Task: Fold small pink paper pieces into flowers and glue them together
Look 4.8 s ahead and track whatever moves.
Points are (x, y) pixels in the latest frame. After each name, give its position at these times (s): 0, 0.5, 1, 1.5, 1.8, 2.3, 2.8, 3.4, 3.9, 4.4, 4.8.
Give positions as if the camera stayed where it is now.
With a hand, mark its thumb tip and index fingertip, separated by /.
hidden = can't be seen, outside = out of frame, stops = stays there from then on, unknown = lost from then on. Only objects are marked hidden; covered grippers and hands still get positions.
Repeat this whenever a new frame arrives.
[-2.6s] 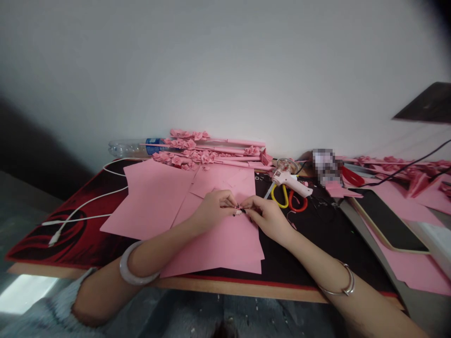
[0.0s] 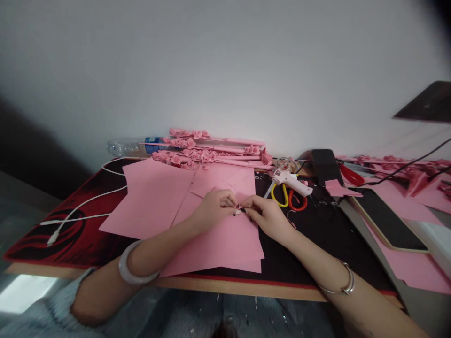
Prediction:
left hand: (240, 213)/(237, 208) (240, 207)/(236, 197) (238, 191)/(242, 196) (245, 208)/(244, 201) (244, 209)/(243, 202) (244, 210)/(239, 202) (244, 211)/(240, 205) (244, 214)/(242, 209) (244, 213)/(241, 208) (245, 216)/(242, 211) (245, 210)/(242, 204)
right hand: (248, 210)/(242, 208) (249, 207)/(240, 201) (251, 203)/(243, 199) (252, 204)/(244, 201) (250, 204)/(245, 201) (247, 204)/(248, 205) (244, 201)/(250, 207) (246, 203)/(253, 208) (245, 204)/(251, 208) (245, 207)/(252, 212) (249, 199)/(255, 205)

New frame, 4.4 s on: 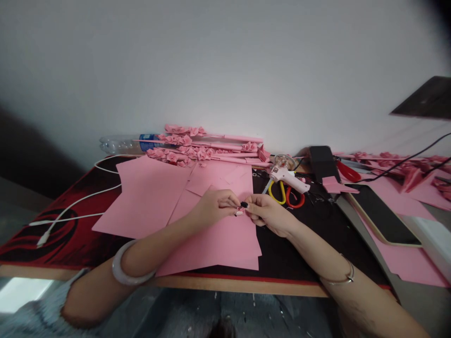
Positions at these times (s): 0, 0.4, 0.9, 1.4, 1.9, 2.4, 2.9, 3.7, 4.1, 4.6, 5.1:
small pink paper flower: (240, 208) (240, 204) (239, 203) (240, 206) (239, 206) (239, 205) (239, 203) stops
left hand: (242, 214)/(239, 208) (242, 207)/(239, 202) (241, 209)/(236, 199) (242, 212)/(238, 203) (242, 212)/(238, 203) (242, 211)/(237, 202) (242, 209)/(239, 202) (241, 206)/(244, 200) (241, 205)/(243, 197) (241, 205)/(244, 198) (241, 206)/(240, 198)
right hand: (242, 204)/(250, 209) (247, 196)/(252, 202) (247, 199)/(245, 201) (245, 203)/(248, 208) (241, 204)/(248, 208) (242, 202)/(252, 208) (250, 191)/(257, 202) (247, 194)/(252, 200) (247, 196)/(250, 199) (246, 197)/(248, 199) (244, 200)/(246, 201)

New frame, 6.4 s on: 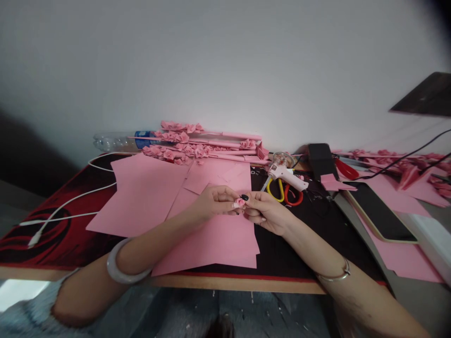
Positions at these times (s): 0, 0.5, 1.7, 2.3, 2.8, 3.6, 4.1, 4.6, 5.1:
small pink paper flower: (240, 203) (237, 203) (237, 203) (230, 192) (219, 177) (200, 165) stops
small pink paper square: (196, 179) (196, 179) (196, 179) (196, 179) (196, 179) (196, 179) (200, 184) (218, 196) (232, 206)
left hand: (241, 205)/(240, 201) (241, 208)/(240, 200) (234, 208)/(239, 204) (235, 194)/(231, 191) (221, 176)/(223, 174) (198, 173)/(195, 168) (198, 178)/(187, 179) (216, 190)/(202, 196) (232, 201)/(225, 205)
right hand: (243, 198)/(248, 206) (242, 200)/(243, 199) (241, 203)/(245, 208) (250, 186)/(257, 196) (252, 186)/(256, 195) (252, 186)/(254, 196) (252, 187)/(255, 198) (252, 187)/(253, 198) (232, 220)/(236, 207)

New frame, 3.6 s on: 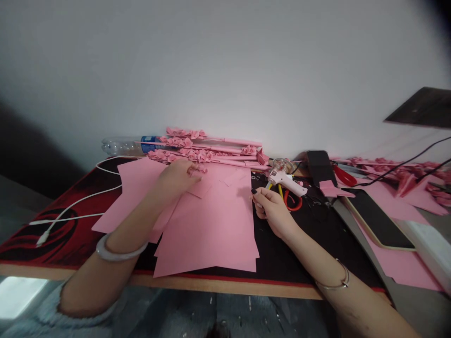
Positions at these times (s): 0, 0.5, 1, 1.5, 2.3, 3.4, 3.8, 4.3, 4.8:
small pink paper square: (198, 188) (203, 188) (220, 200) (233, 210) (234, 210) (239, 213) (240, 214) (240, 214) (236, 209)
left hand: (200, 177)/(198, 172) (200, 182)/(190, 183) (218, 193)/(204, 200) (233, 205)/(226, 209) (235, 207)/(235, 211) (244, 223)/(247, 200) (245, 226)/(248, 202) (245, 226)/(248, 201) (232, 205)/(240, 194)
right hand: (253, 191)/(254, 200) (252, 191)/(255, 202) (252, 192)/(253, 202) (232, 224)/(237, 211) (235, 221)/(239, 213) (242, 207)/(244, 219) (240, 210)/(242, 220) (241, 211)/(241, 220) (243, 203)/(248, 212)

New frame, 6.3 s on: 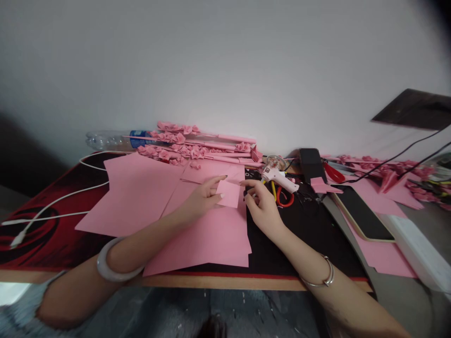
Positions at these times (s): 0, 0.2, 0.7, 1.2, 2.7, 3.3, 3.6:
left hand: (227, 196)/(228, 177) (229, 193)/(232, 180) (233, 199)/(239, 197) (234, 200)/(240, 194) (231, 197)/(237, 193) (233, 199)/(238, 197) (232, 201)/(239, 193)
right hand: (247, 195)/(240, 185) (243, 194)/(243, 179) (245, 195)/(236, 183) (245, 199)/(230, 184) (235, 209)/(223, 185) (234, 210)/(223, 187) (241, 199)/(233, 185)

